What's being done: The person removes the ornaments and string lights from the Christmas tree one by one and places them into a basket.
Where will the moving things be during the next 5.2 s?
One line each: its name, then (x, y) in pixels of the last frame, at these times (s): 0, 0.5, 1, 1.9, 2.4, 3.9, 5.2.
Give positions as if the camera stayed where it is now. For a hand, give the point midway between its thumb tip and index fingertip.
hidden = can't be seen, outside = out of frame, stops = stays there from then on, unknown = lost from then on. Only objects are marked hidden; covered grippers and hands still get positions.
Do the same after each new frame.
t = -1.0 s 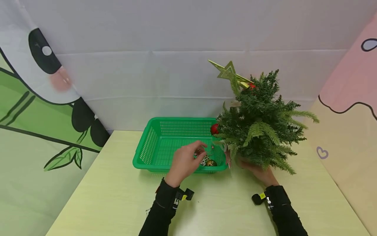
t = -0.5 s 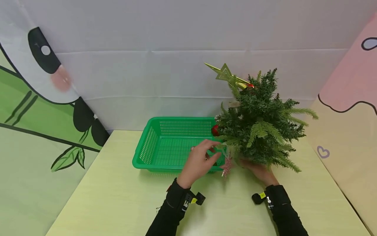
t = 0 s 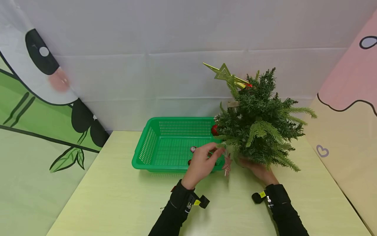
pink glitter star ornament: (227, 165) (222, 164) (217, 161) (208, 154) (196, 151) (176, 155) (171, 158)
left hand: (218, 151) (217, 148) (212, 143) (206, 139) (192, 135) (172, 150) (180, 148)

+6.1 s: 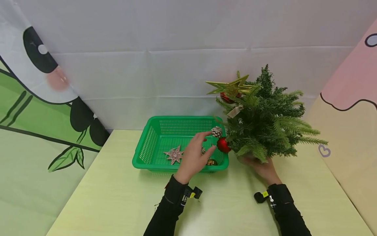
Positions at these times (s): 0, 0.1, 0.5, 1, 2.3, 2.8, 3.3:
frosted pine cone ornament: (216, 132) (216, 132) (216, 132) (220, 149) (215, 139) stops
left hand: (208, 140) (212, 141) (215, 139) (217, 142) (210, 133) stops

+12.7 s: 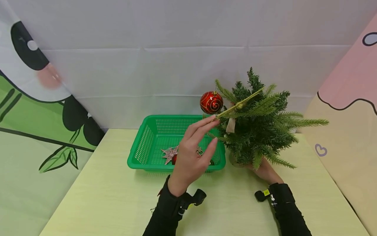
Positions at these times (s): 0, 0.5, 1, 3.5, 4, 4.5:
large gold star ornament: (237, 106) (221, 113) (190, 127) hidden (184, 153) (184, 153)
left hand: (211, 131) (193, 130) (169, 139) (210, 133) (228, 136) (232, 139)

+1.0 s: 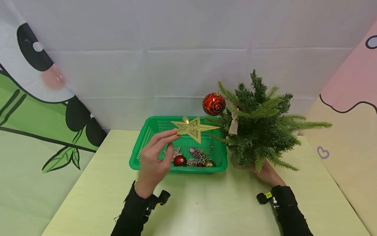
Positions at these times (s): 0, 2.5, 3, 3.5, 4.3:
large gold star ornament: (193, 128) hidden (187, 155) stops
left hand: (171, 140) (213, 135) (231, 138) (234, 141) (228, 139)

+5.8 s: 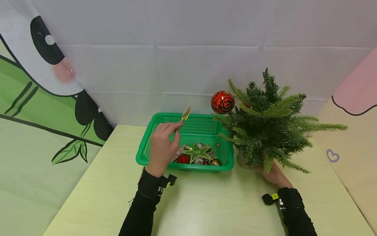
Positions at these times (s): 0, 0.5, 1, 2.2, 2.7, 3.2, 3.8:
small gold ornament with beige ribbon: (185, 116) (187, 141) (187, 148) hidden hidden hidden (186, 146)
large red bauble with gold swirls: (223, 102) (223, 102) (223, 102) (223, 102) (223, 102) (223, 102) (223, 138)
left hand: (176, 127) (182, 147) (183, 155) (185, 136) (190, 126) (214, 135) (226, 132)
right hand: (249, 158) (249, 157) (249, 157) (247, 158) (236, 155) (240, 163) (241, 165)

